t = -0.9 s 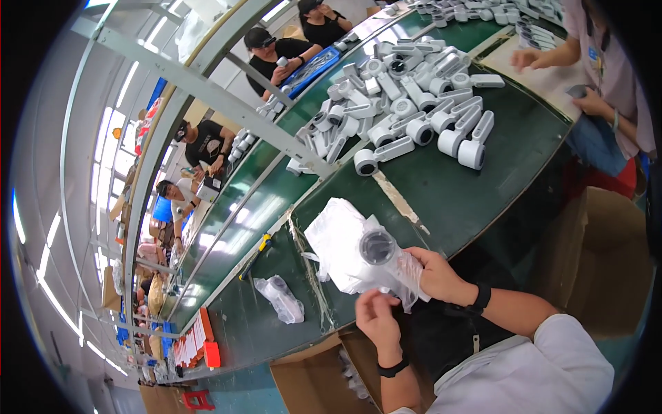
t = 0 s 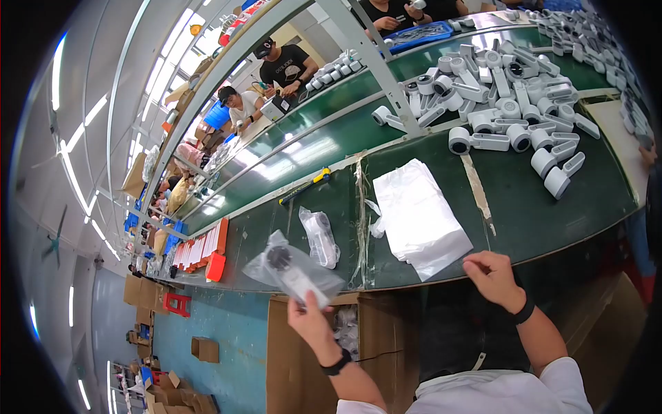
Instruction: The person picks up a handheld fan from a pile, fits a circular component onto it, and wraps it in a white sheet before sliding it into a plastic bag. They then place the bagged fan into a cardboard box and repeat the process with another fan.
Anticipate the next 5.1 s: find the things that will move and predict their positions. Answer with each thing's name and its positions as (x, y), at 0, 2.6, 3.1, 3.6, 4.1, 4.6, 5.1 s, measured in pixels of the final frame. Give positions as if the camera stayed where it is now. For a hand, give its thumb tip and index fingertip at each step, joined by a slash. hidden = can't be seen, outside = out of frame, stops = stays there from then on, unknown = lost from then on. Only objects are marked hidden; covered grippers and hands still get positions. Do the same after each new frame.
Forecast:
white handheld fan in plastic bag: (293, 272) (313, 240) stops
white handheld fan: (563, 176) (477, 229) (466, 212) (483, 262) (462, 261) (470, 240) (427, 250)
translucent plastic bag: hidden (425, 226) (430, 233) (435, 236) (442, 243) (470, 239) (432, 250)
left hand: (309, 290)/(306, 286) (418, 241)/(415, 234) (408, 243)/(407, 237) (426, 237)/(427, 232) (429, 248)/(429, 242) (462, 294)/(466, 283) (434, 283)/(438, 268)
right hand: (464, 269)/(465, 264) (466, 258)/(470, 247) (455, 242)/(460, 230) (483, 283)/(485, 244) (467, 277)/(459, 251) (472, 251)/(473, 227) (462, 259)/(461, 245)

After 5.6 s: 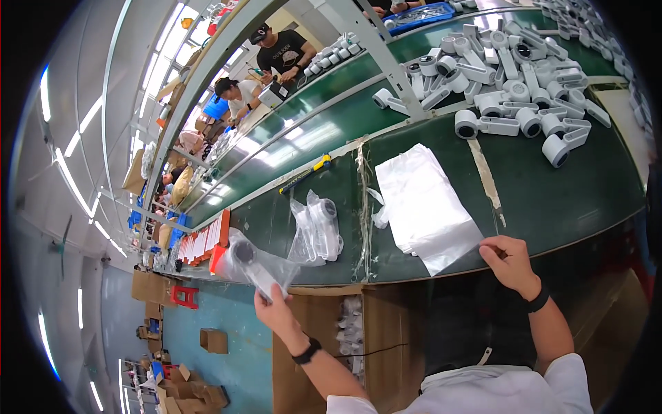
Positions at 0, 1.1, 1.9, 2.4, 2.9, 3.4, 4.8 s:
white handheld fan: (255, 268) (299, 233) stops
white handheld fan: (563, 145) (563, 145) (537, 191) (503, 230) (487, 229) (463, 202) (470, 253)
translucent plastic bag: (259, 268) (299, 233) stops
translucent plastic bag: (428, 210) (428, 210) (432, 213) (430, 213) (430, 214) (426, 215) (441, 225)
left hand: (275, 283)/(267, 280) (379, 241)/(382, 244) (444, 259)/(443, 254) (433, 244)/(432, 240) (415, 235)/(415, 230) (430, 238)/(428, 227) (441, 238)/(440, 233)
right hand: (483, 251)/(483, 246) (574, 167)/(577, 145) (541, 218)/(546, 202) (497, 260)/(501, 243) (478, 263)/(482, 245) (452, 235)/(462, 213) (483, 273)/(477, 236)

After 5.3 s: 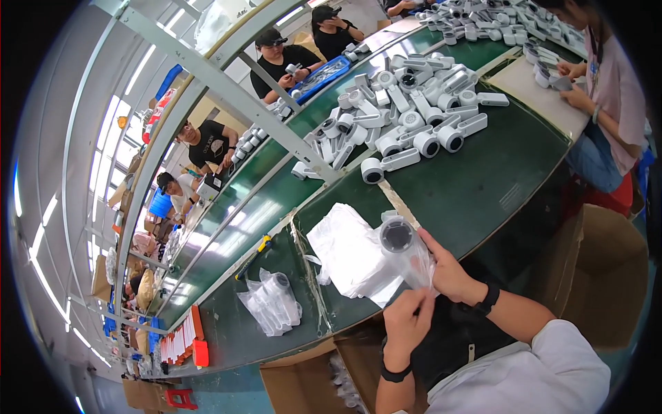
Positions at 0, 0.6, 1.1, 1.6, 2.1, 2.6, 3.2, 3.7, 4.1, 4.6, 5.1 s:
white handheld fan in plastic bag: (272, 302) (272, 302) (272, 302) (272, 302) (273, 297) (273, 296) (271, 296) (269, 301) (267, 306) outside outside
white handheld fan in plastic bag: (288, 297) (288, 297) (288, 297) (288, 297) (284, 293) (283, 291) (283, 293) (281, 297) (281, 302) outside outside
white handheld fan: (260, 308) (260, 308) (260, 308) (260, 308) (261, 306) (262, 302) (261, 302) (259, 306) (257, 311) outside outside
white handheld fan: (408, 252) (372, 284) (241, 349) (255, 321) (254, 318) (256, 314) (255, 313) (256, 315) (254, 320) outside outside
translucent plastic bag: (260, 308) (260, 308) (260, 308) (260, 308) (261, 306) (262, 302) (261, 302) (259, 306) (257, 311) outside outside
translucent plastic bag: (404, 255) (374, 284) (243, 349) (255, 321) (254, 318) (256, 314) (255, 313) (256, 315) (254, 320) outside outside
left hand: (425, 293)/(423, 285) (389, 300)/(385, 282) (254, 356)/(251, 356) (257, 325)/(241, 330) (292, 306)/(266, 309) (289, 306)/(266, 310) (287, 305)/(269, 309) (287, 308)/(271, 313) (288, 313)/(271, 320) outside outside
right hand: (414, 261)/(414, 233) (407, 275)/(398, 265) (433, 251)/(431, 250) (432, 253)/(432, 251) (433, 253)/(434, 251) (435, 252)/(435, 250) (436, 250)/(437, 249) (436, 246)/(437, 246) (436, 244)/(438, 245) (449, 234)/(447, 233) (461, 212)/(459, 210)

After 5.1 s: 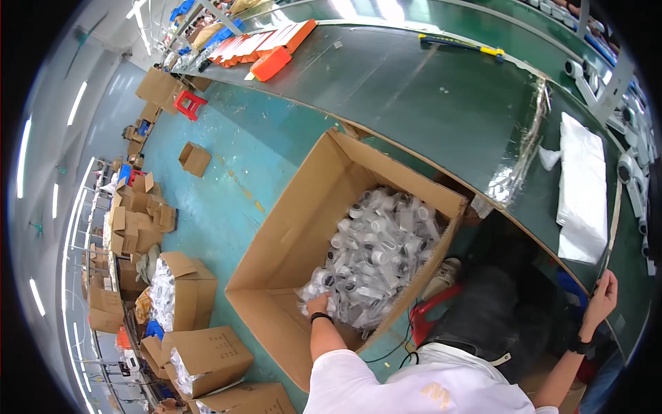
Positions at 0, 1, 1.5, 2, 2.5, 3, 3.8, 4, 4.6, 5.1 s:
white handheld fan: (631, 183) (631, 183) (631, 183) (631, 183) (625, 181) (621, 243) (616, 238) (618, 243) (589, 276) (591, 244)
translucent plastic bag: (583, 189) (583, 189) (583, 189) (583, 189) (583, 189) (579, 192) (580, 197) (587, 200) (587, 204) (589, 209)
left hand: (322, 296)/(309, 303) (281, 277)/(283, 276) (461, 148)/(460, 142) (494, 146)/(493, 150) (496, 147)/(494, 151) (554, 249)/(560, 241) (566, 210)/(568, 200) (576, 207)/(576, 200) (584, 206)/(582, 201) (585, 217)/(587, 207)
right hand: (604, 270)/(602, 266) (606, 259)/(602, 259) (589, 267)/(587, 266) (627, 218)/(638, 206) (616, 207)/(623, 199) (603, 255)/(604, 246) (598, 253)/(600, 245) (602, 258)/(602, 246) (584, 292)/(601, 243) (582, 266)/(584, 234)

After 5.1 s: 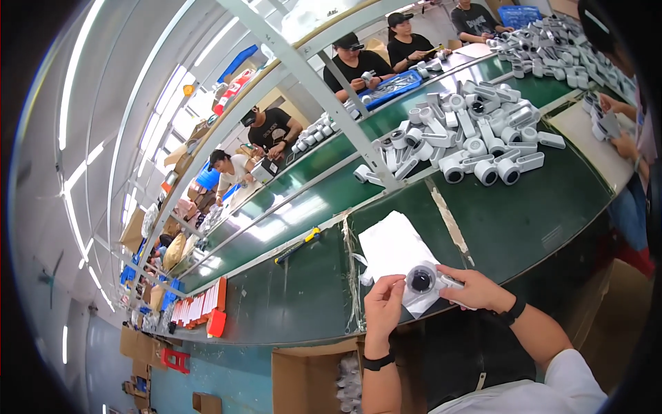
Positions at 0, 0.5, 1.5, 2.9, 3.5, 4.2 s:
white handheld fan: (433, 280) (432, 283) (432, 261) (316, 293) (324, 288) (321, 289)
translucent plastic bag: (411, 269) (411, 273) (430, 263) (316, 293) (324, 288) (321, 289)
left hand: (404, 282)/(403, 274) (412, 284)/(406, 275) (426, 297)/(426, 294) (319, 304)/(304, 305) (332, 312)/(315, 305) (328, 315)/(314, 310)
right hand: (441, 297)/(435, 274) (443, 297)/(440, 266) (437, 276)/(445, 249) (467, 260)/(466, 259) (468, 262)/(467, 261) unknown

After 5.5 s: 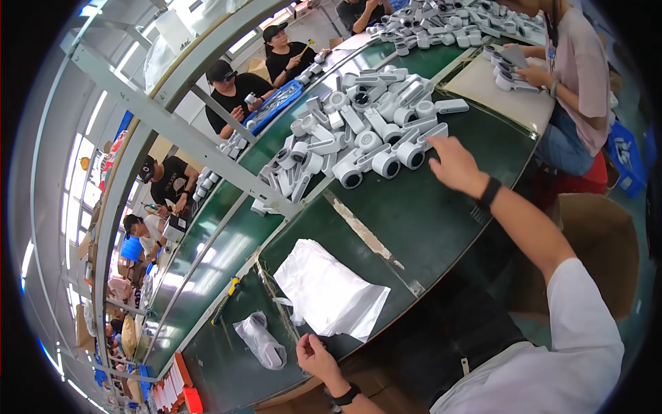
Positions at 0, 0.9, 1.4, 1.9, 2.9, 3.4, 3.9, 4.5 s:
white handheld fan: (421, 147) (418, 239) (398, 271) (382, 290) (383, 277) (367, 266) (411, 327) (382, 305)
translucent plastic bag: (330, 291) (334, 290) (334, 292) (329, 292) (335, 295) (338, 299) (347, 295) (347, 300)
left hand: (311, 336)/(309, 334) (366, 318)/(364, 314) (353, 316)/(347, 307) (354, 313)/(350, 306) (324, 311)/(321, 305) (335, 316)/(330, 307) (352, 305)/(346, 297) (355, 322)/(348, 315)
right hand: (432, 164)/(427, 143) (429, 254)/(426, 240) (407, 291)/(406, 275) (391, 314)/(389, 294) (387, 306)/(389, 284) (370, 299)/(375, 273) (430, 327)/(408, 278) (401, 316)/(384, 292)

